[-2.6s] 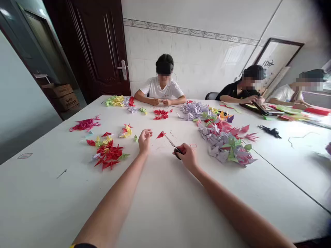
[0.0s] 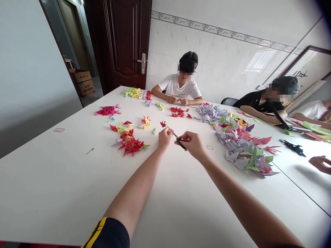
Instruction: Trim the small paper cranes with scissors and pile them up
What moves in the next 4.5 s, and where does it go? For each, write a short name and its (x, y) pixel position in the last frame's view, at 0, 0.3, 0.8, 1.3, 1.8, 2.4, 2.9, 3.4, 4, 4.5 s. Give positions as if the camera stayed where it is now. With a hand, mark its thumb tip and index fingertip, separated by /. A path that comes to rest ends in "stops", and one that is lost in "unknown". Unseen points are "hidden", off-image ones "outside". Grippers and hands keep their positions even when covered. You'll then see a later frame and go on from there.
black-handled scissors: (177, 138) (192, 146) (191, 147) (195, 145) (194, 145) (193, 143) stops
small red paper crane: (163, 124) (181, 131) (179, 135) (178, 133) stops
left hand: (172, 131)/(172, 131) (178, 127)/(179, 131) (182, 133)/(179, 131) (179, 135)/(181, 132) (179, 134)/(181, 131) (178, 134)/(178, 132) (180, 131)/(175, 131) (177, 131)/(174, 129) (179, 132)/(176, 131) (178, 131)/(175, 132)
right hand: (173, 142)/(180, 142) (189, 152)/(194, 154) (192, 155)/(194, 155) (196, 152)/(198, 150) (194, 150)/(194, 148) (192, 148)/(193, 144) (193, 149)/(190, 145) (193, 150)/(189, 146) (192, 150)/(189, 146) (193, 148)/(191, 145)

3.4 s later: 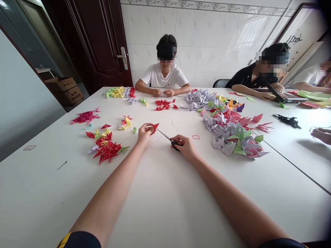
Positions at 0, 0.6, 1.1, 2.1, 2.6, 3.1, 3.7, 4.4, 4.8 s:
small red paper crane: (155, 127) (156, 129) (156, 129) (155, 128) (159, 130) (159, 130) (160, 129) (162, 131) (163, 131)
left hand: (155, 127)/(153, 126) (157, 129)/(155, 128) (157, 128)/(155, 129) (156, 127)/(153, 126) (159, 129)/(155, 126) (160, 129)/(155, 126) stops
right hand: (174, 146)/(171, 141) (173, 146)/(170, 142) (173, 143)/(172, 140) (168, 148)/(172, 144) (169, 148)/(172, 144) (169, 148)/(173, 145) (171, 147)/(173, 145) (168, 147)/(174, 146) (167, 147)/(173, 145)

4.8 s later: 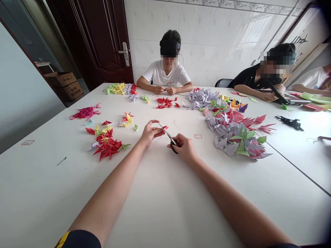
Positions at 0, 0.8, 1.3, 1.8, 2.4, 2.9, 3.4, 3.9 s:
small red paper crane: (165, 129) (167, 130) (167, 131) (167, 131) (167, 131) (167, 131) (159, 126) (157, 124)
left hand: (164, 128)/(159, 123) (165, 130)/(160, 124) (165, 130)/(160, 124) (166, 131)/(161, 125) (166, 131)/(162, 126) (166, 131)/(162, 126) (160, 126)/(155, 125) (157, 125)/(152, 124)

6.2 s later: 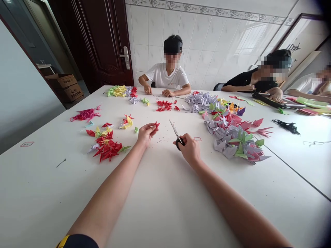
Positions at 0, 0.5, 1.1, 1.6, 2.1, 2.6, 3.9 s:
black-handled scissors: (177, 136) (178, 135) (175, 136) (169, 142) (170, 141) (172, 141) (176, 149)
small red paper crane: (156, 126) (155, 125) (155, 125) (154, 126) (157, 127) (154, 142) (154, 142)
left hand: (157, 126)/(155, 125) (156, 128)/(152, 126) (155, 129)/(152, 125) (154, 128)/(150, 123) (156, 128)/(153, 124) (152, 123)/(149, 123) (149, 124)/(149, 125)
right hand: (178, 143)/(179, 142) (181, 142)/(181, 140) (173, 142)/(178, 140) (173, 148)/(172, 145) (173, 148)/(172, 144) (174, 146)/(174, 143) (180, 153)/(177, 150)

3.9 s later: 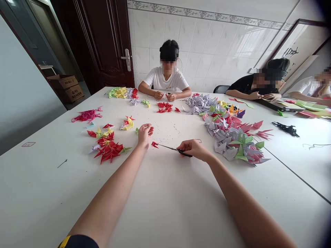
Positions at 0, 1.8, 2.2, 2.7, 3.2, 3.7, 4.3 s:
black-handled scissors: (177, 150) (180, 140) stops
bunch of mostly red paper cranes: (109, 151) hidden (110, 149) (137, 137) (138, 138) (134, 136) (134, 136)
right hand: (180, 155)/(178, 151) (179, 143)/(181, 141) stops

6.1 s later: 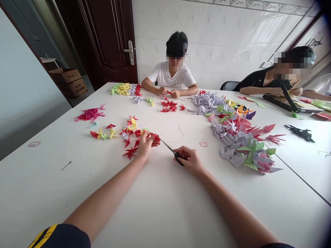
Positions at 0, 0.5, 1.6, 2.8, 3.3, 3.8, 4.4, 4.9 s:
small red paper crane: (156, 138) (156, 138) (160, 136) (160, 137) (163, 140) (164, 140) (164, 139) (166, 142)
left hand: (156, 136)/(154, 135) (156, 136)/(152, 136) (161, 138)/(159, 135) (161, 138)/(158, 136) (164, 141)/(161, 139) (166, 142)/(162, 140) (164, 140)/(162, 138) (167, 143)/(164, 142)

